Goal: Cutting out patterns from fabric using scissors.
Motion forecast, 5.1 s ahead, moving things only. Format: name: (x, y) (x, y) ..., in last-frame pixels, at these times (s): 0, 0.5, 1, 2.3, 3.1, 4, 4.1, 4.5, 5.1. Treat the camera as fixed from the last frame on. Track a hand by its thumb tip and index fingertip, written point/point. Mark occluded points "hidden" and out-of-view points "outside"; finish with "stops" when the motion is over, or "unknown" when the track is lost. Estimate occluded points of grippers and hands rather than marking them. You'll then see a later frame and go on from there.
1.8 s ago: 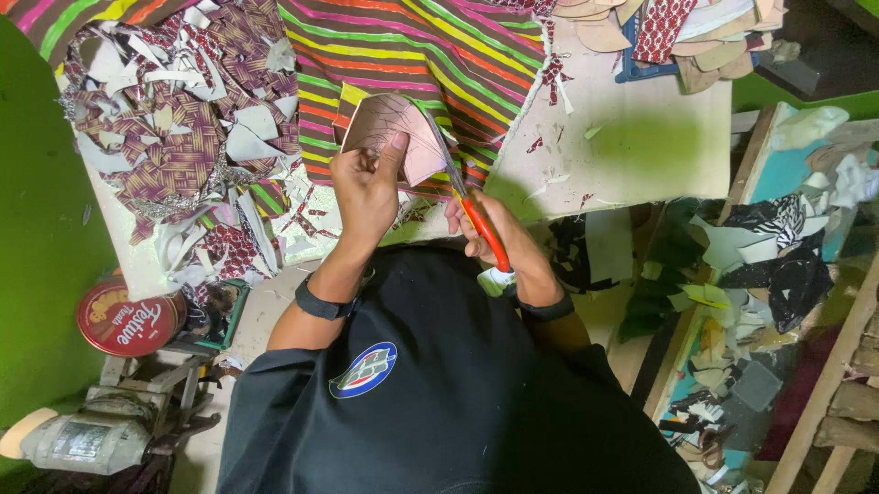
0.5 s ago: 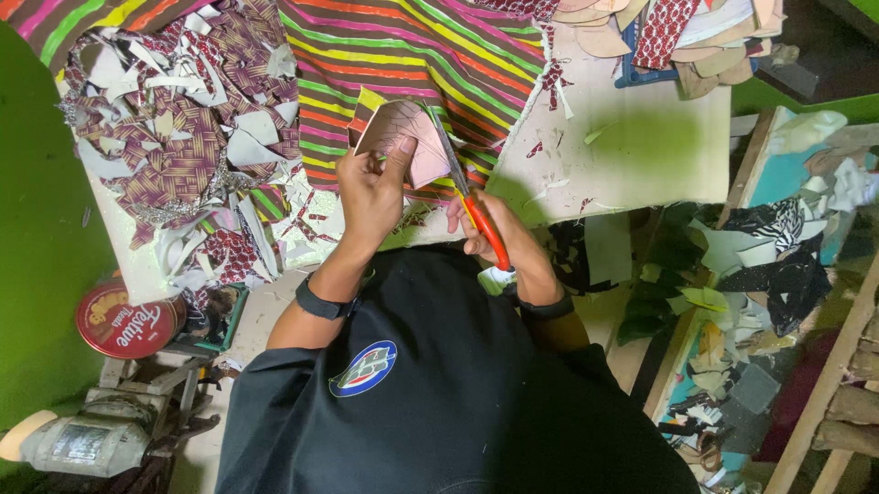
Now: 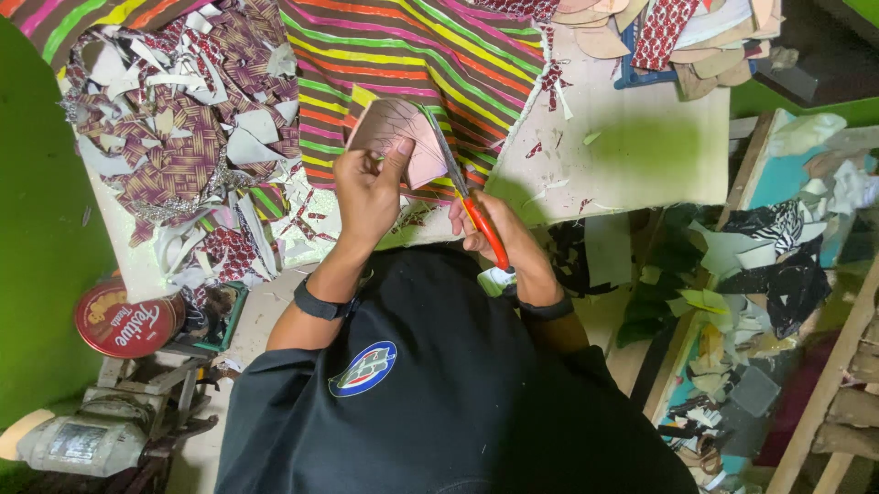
scissors with red and yellow handles: (463, 195) (459, 200) (456, 199) (458, 202) (452, 202) (455, 201) (456, 202) (456, 212) (483, 151)
pink curved pattern template: (398, 134) (389, 130) (392, 134) (392, 138) (388, 140) (385, 140) (380, 137) (364, 130) (340, 123)
left hand: (407, 143)/(406, 142) (402, 141)/(389, 125) (404, 146)/(392, 135) (403, 146)/(388, 141) (398, 148)/(386, 137) (397, 148)/(386, 127) (392, 147)/(379, 131) (376, 139)/(358, 118) (352, 135)/(332, 147)
right hand: (461, 246)/(454, 216) (469, 254)/(443, 212) (467, 249)/(438, 211) (474, 254)/(444, 218) (469, 259)/(438, 217) (449, 248)/(446, 218) (466, 255)/(438, 212) (459, 252)/(442, 228) (474, 179)/(480, 171)

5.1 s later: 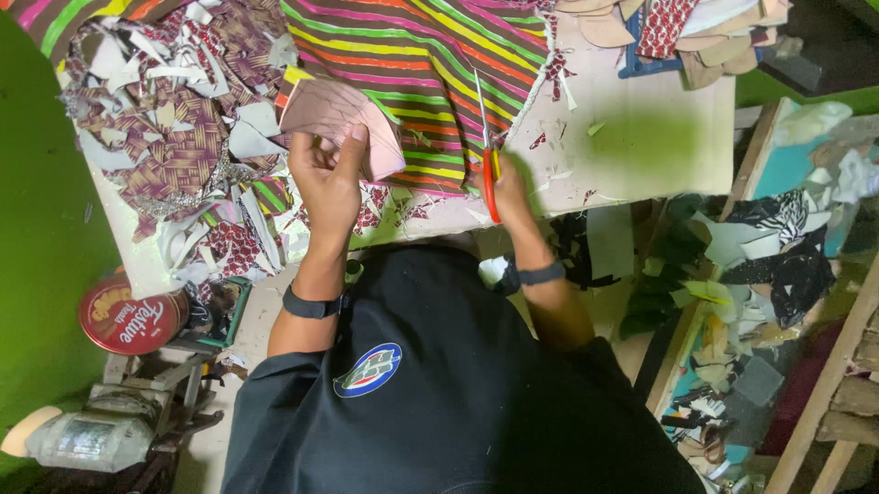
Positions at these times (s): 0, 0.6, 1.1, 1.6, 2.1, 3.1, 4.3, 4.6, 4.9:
scissors with red and yellow handles: (488, 148) (490, 143) (511, 124) (549, 104) (626, 125) (618, 164) (586, 166) stops
pink curved pattern template: (345, 119) (390, 126) (447, 111) (492, 89) (499, 71) (501, 53) (510, 86) (512, 90) (523, 94)
large colorful striped fabric: (405, 58) (422, 46) (447, 25) (486, 15) (512, 7) (524, 6) (489, 26) stops
left hand: (357, 132)/(337, 143) (403, 139)/(390, 133) (456, 127)/(445, 127) (507, 103)/(488, 109) (522, 87)/(499, 85) (524, 69)/(495, 82) (530, 98)/(507, 105) (531, 101)/(512, 102) (540, 104)/(522, 95)
right hand: (478, 176)/(484, 168) (480, 166)/(491, 160) (507, 146)/(528, 131) (557, 131)/(557, 115) (637, 155)/(595, 141) (647, 190)/(586, 189) (602, 193)/(565, 183) (596, 196)/(565, 185) (589, 191)/(565, 183)

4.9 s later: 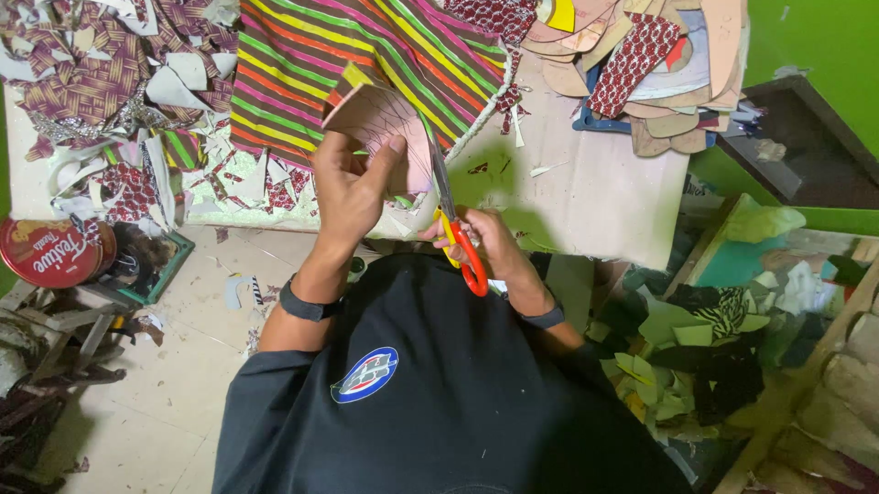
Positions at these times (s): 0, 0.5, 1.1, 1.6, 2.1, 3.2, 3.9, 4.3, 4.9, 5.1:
right hand: (446, 237)/(437, 225) (462, 254)/(442, 230) (444, 237)/(446, 229) (469, 261)/(440, 227) (442, 246)/(444, 227) (457, 257)/(438, 217) (443, 243)/(445, 227) (452, 222)/(451, 227) (450, 246)/(447, 228) (450, 234)/(450, 230)

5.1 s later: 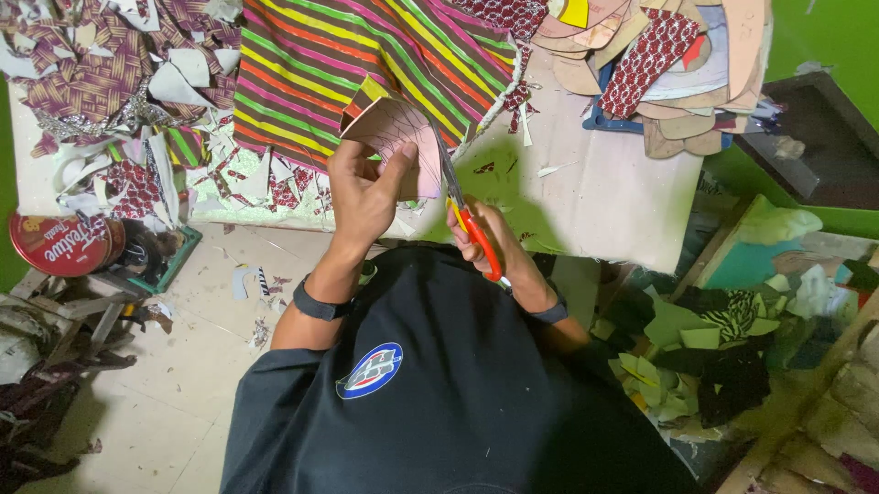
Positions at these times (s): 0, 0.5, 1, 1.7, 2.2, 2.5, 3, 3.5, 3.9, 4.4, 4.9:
scissors with red and yellow handles: (456, 200) (457, 199) (457, 198) (459, 197) (466, 197) (494, 175) (498, 164) (501, 139) (530, 134) (556, 124) (536, 93)
pink curved pattern template: (396, 137) (399, 139) (401, 143) (404, 148) (412, 151) (394, 140) (408, 138) (415, 152) (406, 151) (417, 147) (400, 157)
large colorful striped fabric: (361, 58) (362, 57) (359, 58) (360, 58) (363, 60) (365, 57) (358, 60) (360, 61) (341, 10) stops
small curved striped fabric piece: hidden hidden hidden hidden hidden hidden hidden (441, 121) (468, 146) (495, 145) (473, 130)
left hand: (409, 146)/(400, 130) (413, 150)/(402, 135) (415, 154)/(408, 135) (417, 156)/(407, 131) (423, 162)/(416, 143) (412, 156)/(399, 140) (422, 159)/(412, 133) (427, 166)/(422, 117) (397, 138)/(392, 113) (415, 130)/(407, 105) (458, 108)/(459, 102)
right hand: (454, 230)/(454, 225) (460, 210)/(456, 219) (458, 216)/(455, 222) (453, 239)/(454, 223) (459, 246)/(457, 216) (538, 221)/(468, 205) (469, 198)/(474, 187) (460, 177)/(469, 171) (498, 176)/(505, 163) (527, 172)/(526, 154) (511, 139)/(517, 131)

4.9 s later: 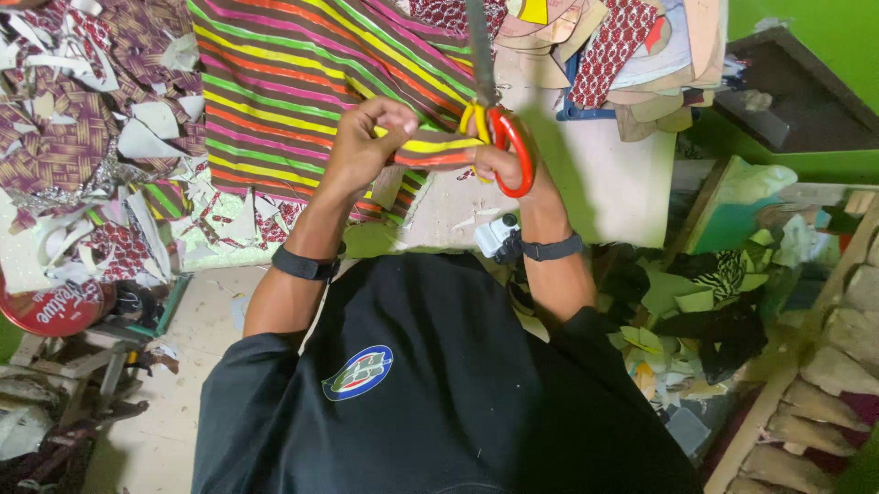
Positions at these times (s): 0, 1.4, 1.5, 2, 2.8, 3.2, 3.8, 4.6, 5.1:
scissors with red and yellow handles: (488, 104) outside outside outside outside (658, 74) (644, 121) (432, 124) (425, 126)
small curved striped fabric piece: (433, 148) outside outside outside outside (587, 81) (558, 98) (508, 163) (508, 163)
left hand: (415, 127)/(414, 121) outside outside outside outside (565, 69)/(557, 53) (537, 76)/(535, 43) (327, 151)/(320, 140) (372, 206)/(369, 192)
right hand: (470, 153)/(475, 143) outside outside outside outside (632, 91)/(651, 88) (618, 133)/(634, 134) (417, 153)/(428, 142) (390, 149)/(411, 143)

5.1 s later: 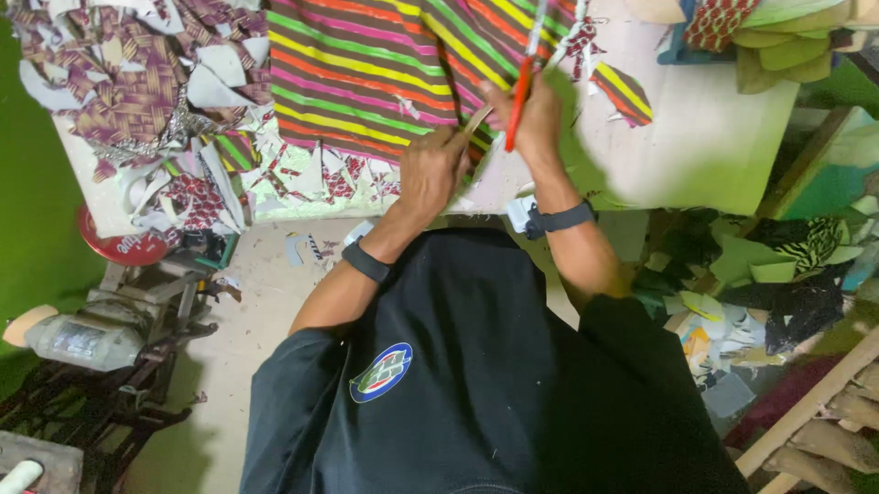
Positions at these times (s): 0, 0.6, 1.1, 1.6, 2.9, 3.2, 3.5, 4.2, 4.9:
scissors with red and yellow handles: (529, 58) (568, 81) (580, 123) (559, 136) (498, 129) (503, 130) (501, 131) (529, 134) (491, 131)
pink curved pattern template: (477, 121) (484, 102) (490, 134) (477, 152) (426, 137) (432, 141) (431, 141) (457, 126) (423, 149)
large colorful striped fabric: (391, 55) (391, 55) (399, 85) (380, 88) (387, 84) (401, 81) (406, 80) (398, 83) (415, 82)
left hand: (464, 156)/(461, 140) (383, 159)/(388, 159) (389, 138)/(386, 140) (390, 129)/(388, 147) (416, 169)/(414, 159) (418, 180)/(416, 156) (424, 146)/(435, 147) (410, 166)/(423, 179) (427, 164)/(431, 156)
right hand: (486, 88)/(510, 79) (521, 107)/(544, 84) (529, 141)/(548, 128) (512, 158)/(531, 144) (459, 151)/(472, 147) (462, 156)/(478, 154) (462, 157)/(474, 159) (490, 154)/(502, 154) (456, 165)/(469, 166)

